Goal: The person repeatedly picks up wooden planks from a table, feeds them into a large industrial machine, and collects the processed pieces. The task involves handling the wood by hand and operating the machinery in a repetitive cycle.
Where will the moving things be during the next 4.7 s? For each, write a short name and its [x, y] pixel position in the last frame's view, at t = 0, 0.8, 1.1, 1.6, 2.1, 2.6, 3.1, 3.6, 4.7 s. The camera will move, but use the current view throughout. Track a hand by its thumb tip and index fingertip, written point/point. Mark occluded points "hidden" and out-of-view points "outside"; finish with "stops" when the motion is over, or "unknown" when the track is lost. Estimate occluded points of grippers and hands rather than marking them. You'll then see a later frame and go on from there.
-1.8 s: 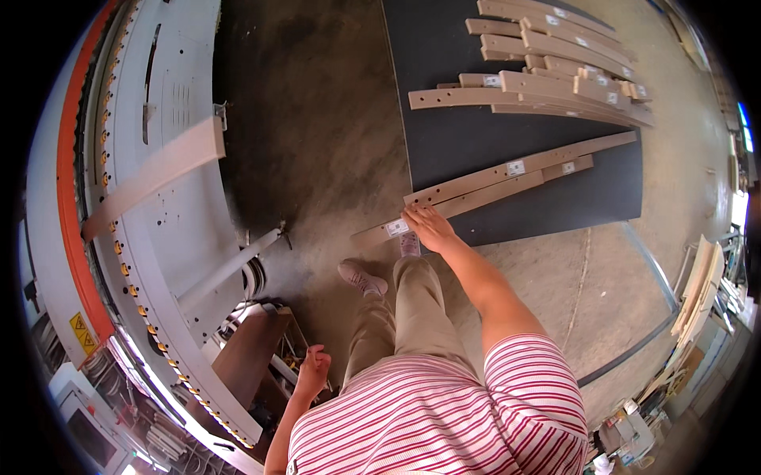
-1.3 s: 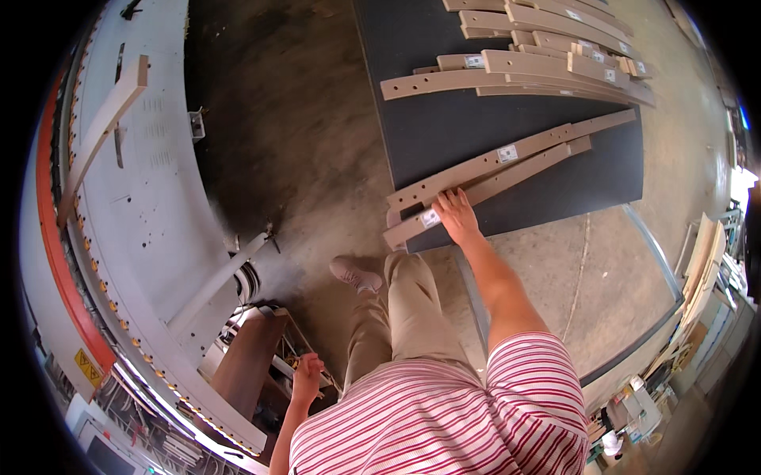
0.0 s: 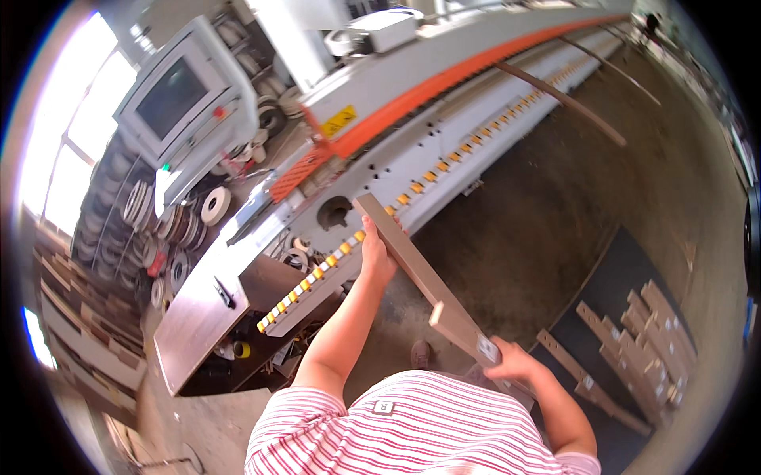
wooden plank with label: [419, 268] [358, 226] [362, 219] [410, 191] [460, 92] stops
wooden plank with label: [487, 353] [479, 321] [484, 316] [521, 284] [465, 274] [402, 258] [397, 248] [413, 241] [559, 111]
left hand: [363, 218]/[390, 217] [337, 191]/[350, 193] [338, 187]/[352, 191] [372, 157]/[380, 168] [427, 240]/[436, 239] [345, 198]/[349, 203] [340, 190]/[350, 195] [352, 180]/[362, 186] [410, 353]/[412, 346]
right hand: [486, 373]/[490, 346] [440, 318]/[451, 297] [442, 315]/[454, 294] [481, 271]/[496, 249] [453, 284]/[435, 293] [449, 316]/[460, 324] [437, 288]/[450, 298] [456, 273]/[467, 284] [550, 390]/[553, 386]

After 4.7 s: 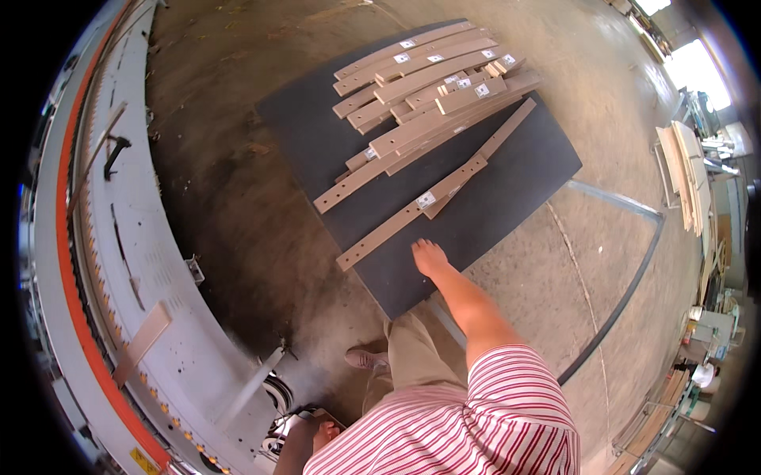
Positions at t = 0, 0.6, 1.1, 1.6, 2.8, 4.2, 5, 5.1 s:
long wooden plank: [490, 146] [490, 146] [422, 184] [270, 448] [218, 446] [84, 183] stops
labelled wooden plank with drilled holes: [416, 208] [449, 198] [381, 252] [255, 431] outside outside outside outside
left hand: [339, 419]/[334, 412] [334, 409]/[331, 406] [340, 360]/[336, 350] [213, 438]/[210, 399] [194, 456]/[195, 444] [203, 462]/[204, 455] [193, 456]/[196, 445] [193, 456]/[195, 445]
right hand: [419, 255]/[416, 248] [442, 199]/[438, 195] [369, 275]/[355, 254] [280, 421]/[245, 386] [276, 446]/[255, 424] [292, 441]/[271, 418] [270, 447]/[254, 427] [269, 445]/[253, 425]

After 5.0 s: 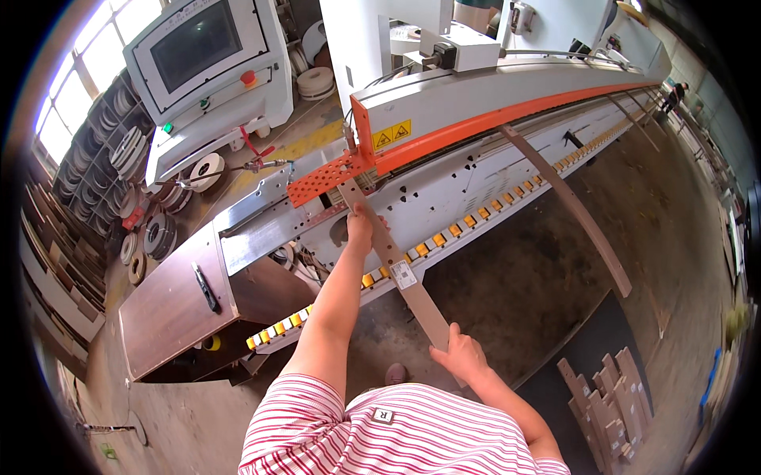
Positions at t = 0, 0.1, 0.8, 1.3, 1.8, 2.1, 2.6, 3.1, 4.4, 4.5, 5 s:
labelled wooden plank with drilled holes: [410, 285] [417, 272] [564, 275] [622, 399] [622, 399] [622, 399] [622, 399] [622, 399] hidden hidden hidden
metal cart with black board top: [589, 380] [589, 380] [589, 380] [558, 452] [552, 448] [554, 450] [554, 444] [542, 433] stops
stack of wooden planks: [590, 416] [590, 416] [590, 416] [590, 416] [590, 416] [590, 416] [590, 416] [590, 416] [558, 459] [554, 459] [535, 452]
long wooden plank with end holes: hidden hidden hidden hidden hidden hidden [570, 439] [570, 439] [559, 459] [556, 458] [535, 448]
short wooden plank with label: hidden hidden hidden [600, 458] [600, 458] [600, 458] [600, 458] [600, 458] [587, 468] [585, 468] [564, 462]
left hand: [357, 202]/[369, 211] [358, 201]/[370, 211] [406, 181]/[407, 182] [376, 271]/[366, 241] [382, 259]/[370, 231] [378, 251]/[365, 226] [482, 368]/[486, 359] [565, 399]/[556, 392] [565, 449]/[554, 447] [561, 448]/[550, 445] [540, 434]/[529, 429]
right hand: [434, 348]/[454, 334] [435, 348]/[455, 334] [494, 328]/[512, 305] outside outside outside outside outside [565, 463]/[552, 461] [562, 463]/[549, 460] [533, 448]/[520, 446]

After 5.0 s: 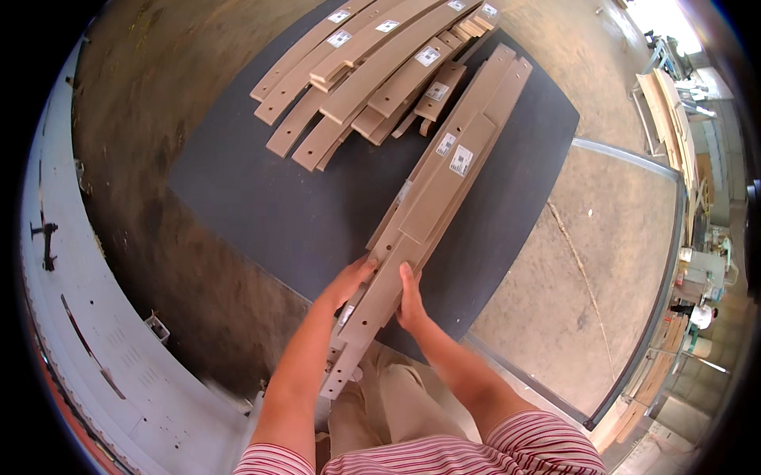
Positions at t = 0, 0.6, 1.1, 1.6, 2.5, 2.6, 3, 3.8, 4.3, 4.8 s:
stack of wooden planks: [422, 226] [368, 253] [322, 271] stops
long wooden plank with end holes: [408, 252] [351, 284] [325, 294] outside outside outside outside hidden hidden hidden
short wooden plank with label: [449, 178] [380, 241] [385, 249] [302, 460] outside outside outside outside outside outside
left hand: [376, 260]/[372, 257] [272, 298]/[268, 285] [311, 436]/[308, 430] outside/[221, 472] outside outside outside outside outside outside
right hand: [406, 267]/[407, 261] [320, 339]/[327, 311] [401, 258]/[378, 240] [336, 470]/[296, 433] outside outside outside unknown

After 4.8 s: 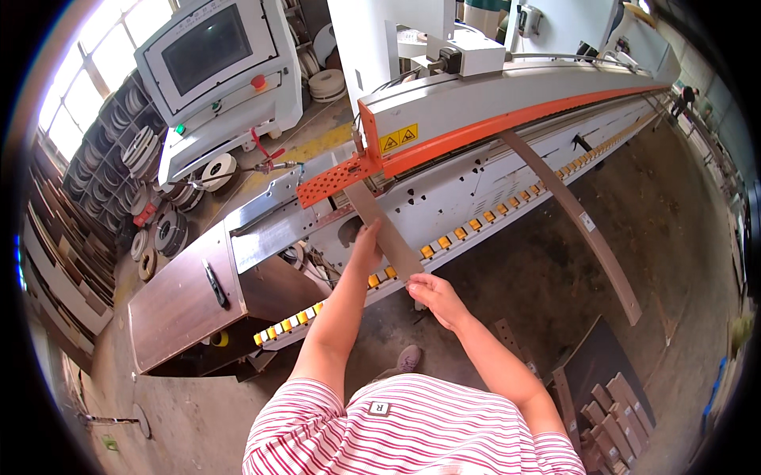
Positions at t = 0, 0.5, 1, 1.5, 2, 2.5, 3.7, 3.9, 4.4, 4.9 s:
short wooden plank with label: [384, 232] [387, 219] [426, 209] [480, 204] [620, 126] stops
long wooden plank with end holes: hidden hidden hidden [553, 442] [557, 439] [580, 414] [408, 307] [410, 299] [426, 266] [508, 251]
long wooden plank with end holes: hidden hidden hidden [560, 442] [558, 440] [571, 412] [481, 402] [481, 394] [486, 381] [531, 346]
left hand: [378, 219]/[384, 220] [370, 214]/[385, 219] [391, 199]/[409, 207] [418, 169]/[420, 171] [403, 376]/[404, 367] [490, 387]/[485, 386] [368, 209]/[383, 213] [371, 204]/[383, 209] [369, 197]/[385, 204] [410, 183]/[415, 191]
right hand: [414, 286]/[410, 280] [467, 311]/[462, 313] [512, 373]/[509, 375] [489, 423]/[490, 424] [542, 435]/[550, 431] [542, 430]/[554, 412] [472, 411]/[492, 389] [468, 405]/[487, 383] [475, 399]/[495, 377] [523, 362]/[543, 336]

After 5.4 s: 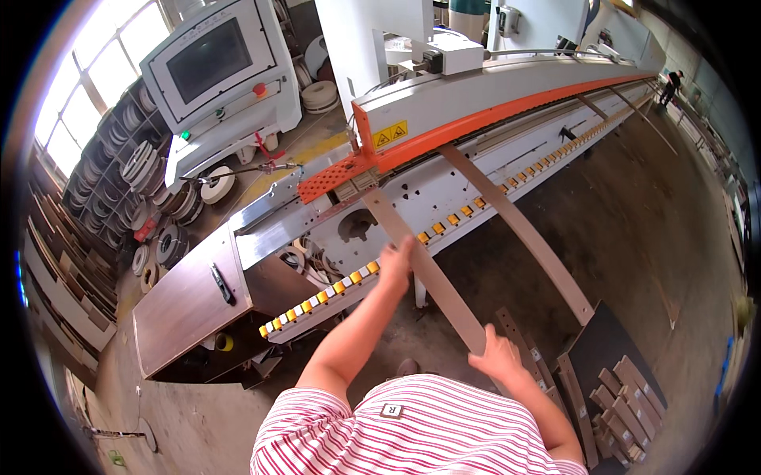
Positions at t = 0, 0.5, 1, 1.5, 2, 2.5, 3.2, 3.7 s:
long wooden plank with end holes: [449, 303] [429, 291] [427, 286] [442, 272] [520, 293] stops
long labelled plank with drilled holes: hidden hidden hidden hidden hidden [522, 383] [516, 377] [497, 337]
wooden plank with end hole: hidden hidden hidden hidden [592, 420] [569, 437] [565, 439] [552, 429]
left hand: [409, 236]/[411, 242] [372, 204]/[378, 208] [364, 199]/[376, 206] [380, 190]/[391, 199] [410, 206]/[402, 196] [389, 374]/[390, 367] [462, 348]/[456, 349] [463, 258]/[476, 259]
right hand: [474, 354]/[491, 336] [458, 359]/[475, 344] [454, 348]/[471, 330] [473, 335]/[489, 318] [492, 360]/[503, 349] [537, 417]/[549, 411] [536, 426]/[546, 412] [521, 420]/[535, 400]

